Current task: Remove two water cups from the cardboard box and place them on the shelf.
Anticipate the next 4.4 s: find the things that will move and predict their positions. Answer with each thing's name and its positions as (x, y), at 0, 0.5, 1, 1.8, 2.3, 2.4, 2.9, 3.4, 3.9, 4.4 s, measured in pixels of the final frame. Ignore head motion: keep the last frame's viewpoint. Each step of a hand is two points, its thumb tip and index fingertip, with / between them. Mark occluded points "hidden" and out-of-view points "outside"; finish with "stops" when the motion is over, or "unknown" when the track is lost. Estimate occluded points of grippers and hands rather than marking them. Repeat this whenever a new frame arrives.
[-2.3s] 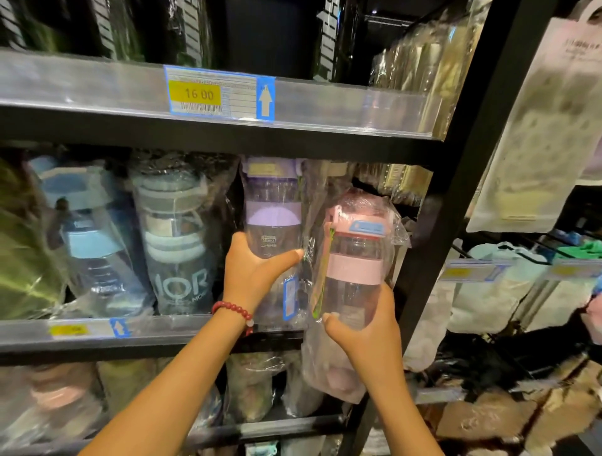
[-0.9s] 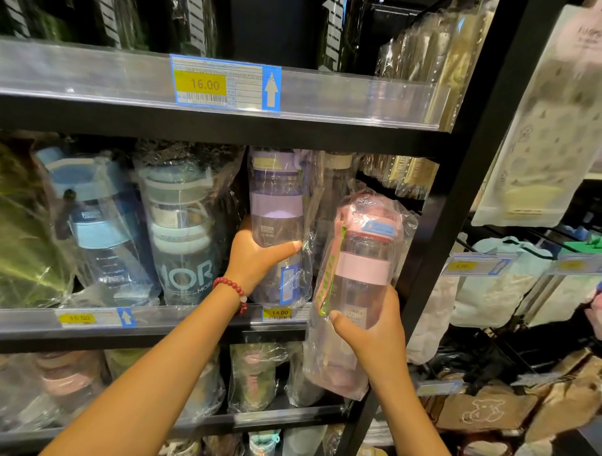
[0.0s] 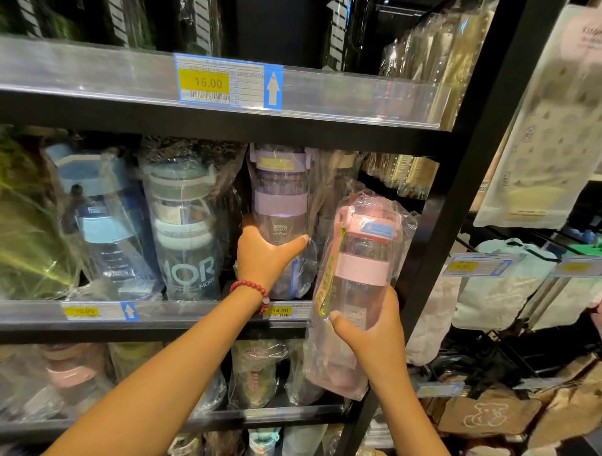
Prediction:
purple water bottle in plastic wrap: (281, 222) (276, 233) (266, 234) (266, 233) (266, 232) (265, 232) (267, 232) stops
pink water bottle in plastic wrap: (358, 290) (358, 286) (355, 243) (373, 226) (342, 234) (334, 234) (341, 234) (338, 234) stops
left hand: (306, 235)/(275, 227) (298, 259)/(264, 238) (290, 259)/(255, 234) (292, 260)/(255, 233) (292, 257)/(254, 237) (292, 257)/(250, 239) (297, 270)/(254, 247) (289, 269)/(247, 250) (271, 282)/(239, 231) (96, 250)/(63, 225)
right hand: (331, 316)/(364, 270) (329, 313)/(364, 267) (328, 259)/(358, 236) (341, 237)/(379, 227) (314, 259)/(357, 228) (308, 262)/(349, 227) (308, 269)/(353, 230) (312, 275)/(349, 236) (326, 264)/(370, 234) (184, 266)/(221, 232)

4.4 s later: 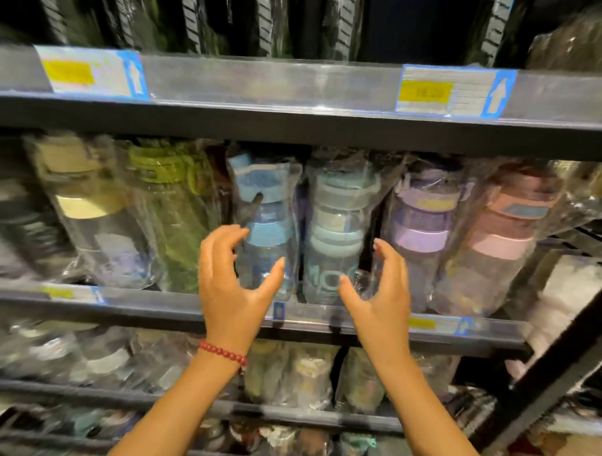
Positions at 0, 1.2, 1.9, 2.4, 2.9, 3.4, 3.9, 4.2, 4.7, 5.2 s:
blue water bottle with dark strap: (266, 231) (271, 232) (282, 233) stops
olive green water bottle: (177, 221) (177, 221) (177, 221) (197, 216) (195, 215) (192, 215) (160, 213) stops
clear bottle with cream-yellow lid and band: (94, 212) (94, 212) (94, 212) (110, 214) (99, 213) (112, 212) (116, 221) stops
dark bottle with lime lid tab: (24, 226) (24, 226) (24, 226) (24, 226) (24, 226) (24, 226) (24, 226) (24, 226) (43, 211) (35, 211)
left hand: (279, 256)/(248, 231) (280, 261)/(251, 239) (88, 232)/(41, 216) (130, 240)/(96, 222) (118, 245)/(90, 225) (115, 256)/(98, 223) outside outside outside outside
right hand: (342, 274)/(374, 241) (297, 270)/(345, 254) (148, 267)/(199, 220) (160, 256)/(204, 248) (152, 254)/(207, 234) (155, 255)/(199, 238) (63, 240)/(91, 223) outside/(27, 209) (17, 245)/(75, 220) (6, 248)/(69, 218)

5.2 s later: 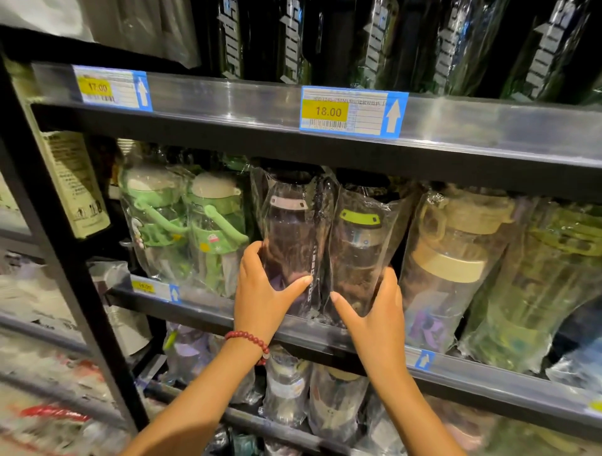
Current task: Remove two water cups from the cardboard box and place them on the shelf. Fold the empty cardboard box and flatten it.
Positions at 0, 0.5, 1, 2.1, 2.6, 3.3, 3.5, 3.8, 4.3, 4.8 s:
green kids' bottle with handle and white dome lid: (158, 226) (158, 226) (158, 226) (176, 227) (170, 226) (172, 224) (168, 224) (166, 224) (166, 224) hidden
left hand: (311, 278)/(266, 240) (228, 270)/(209, 256) (163, 252)/(109, 212) (184, 256)/(166, 216) (182, 255)/(159, 223) (182, 253)/(161, 224) (179, 255)/(156, 230) (152, 286)/(130, 248) outside unknown
right hand: (332, 293)/(377, 265) (306, 307)/(323, 270) (174, 277)/(226, 227) (205, 266)/(259, 225) (200, 270)/(256, 230) (200, 271)/(251, 227) (210, 277)/(249, 233) (197, 310)/(210, 278) outside outside

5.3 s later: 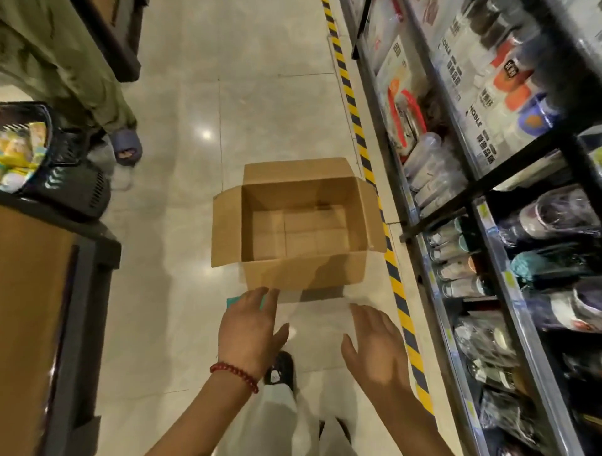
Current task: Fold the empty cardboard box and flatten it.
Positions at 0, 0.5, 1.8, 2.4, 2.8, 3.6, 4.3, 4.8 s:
brown cardboard box with orange print: (299, 223) (299, 223) (307, 265) (303, 263) (294, 255) (302, 289) (301, 276) (290, 268)
left hand: (289, 328)/(275, 294) (293, 282)/(283, 260) (302, 315)/(293, 286) (297, 327)/(288, 293) (296, 306)/(288, 282) (308, 293)/(305, 257) (288, 269)/(293, 265) (265, 282)/(271, 270)
right hand: (348, 333)/(350, 312) (330, 291)/(333, 285) (347, 293)/(369, 289) (339, 295)/(357, 297) (332, 299)/(343, 296) (333, 318)/(333, 316) (336, 307)/(338, 298) (364, 279)/(376, 262)

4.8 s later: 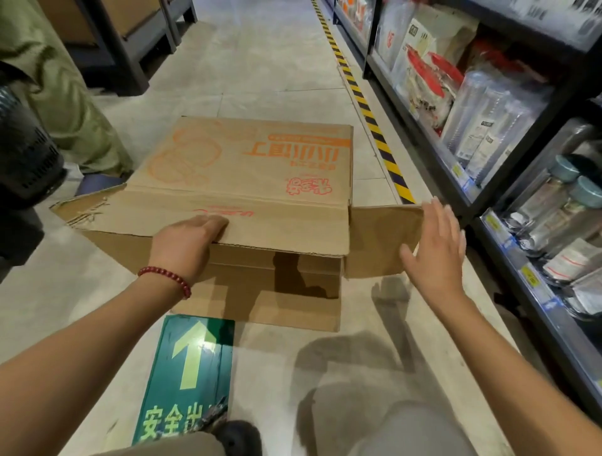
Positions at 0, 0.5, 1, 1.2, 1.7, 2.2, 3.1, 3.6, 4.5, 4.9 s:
brown cardboard box with orange print: (254, 207) (244, 209) (211, 228) (213, 229) (211, 228) (228, 228) (259, 231) (277, 225) (253, 231) (248, 231)
left hand: (206, 239)/(221, 216) (234, 282)/(225, 241) (237, 255)/(226, 240) (242, 319)/(226, 236) (204, 305)/(220, 232) (171, 285)/(211, 241) (247, 296)/(233, 225) (250, 293)/(231, 221) (253, 243)/(243, 216) (244, 249)/(222, 217)
right hand: (405, 244)/(427, 201) (350, 269)/(359, 277) (173, 370)/(177, 351) (242, 314)/(234, 314) (295, 196)/(318, 176) (304, 230)/(333, 223) (323, 275)/(315, 290) (399, 262)/(425, 247) (255, 319)/(253, 275) (317, 235)/(329, 229)

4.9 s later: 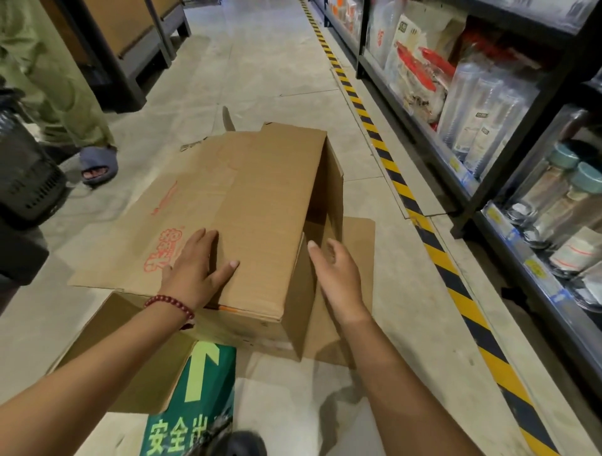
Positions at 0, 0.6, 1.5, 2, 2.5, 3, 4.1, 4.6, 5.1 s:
brown cardboard box with orange print: (240, 240) (237, 238) (228, 244) (228, 250) (221, 220) (250, 240) (235, 263) (225, 272) (229, 294)
left hand: (237, 258)/(214, 227) (239, 251)/(210, 223) (237, 274)/(216, 235) (240, 278)/(221, 244) (289, 253)/(301, 202) (275, 335)/(264, 243) (153, 328)/(171, 256) (106, 334)/(160, 271) (160, 396)/(193, 307)
right hand: (309, 239)/(322, 232) (366, 236)/(357, 275) (319, 205)/(326, 191) (353, 214)/(372, 181) (354, 169)/(356, 165) (367, 265)/(362, 245) (363, 274)/(364, 261) (365, 290)/(368, 279) (364, 332)/(366, 322)

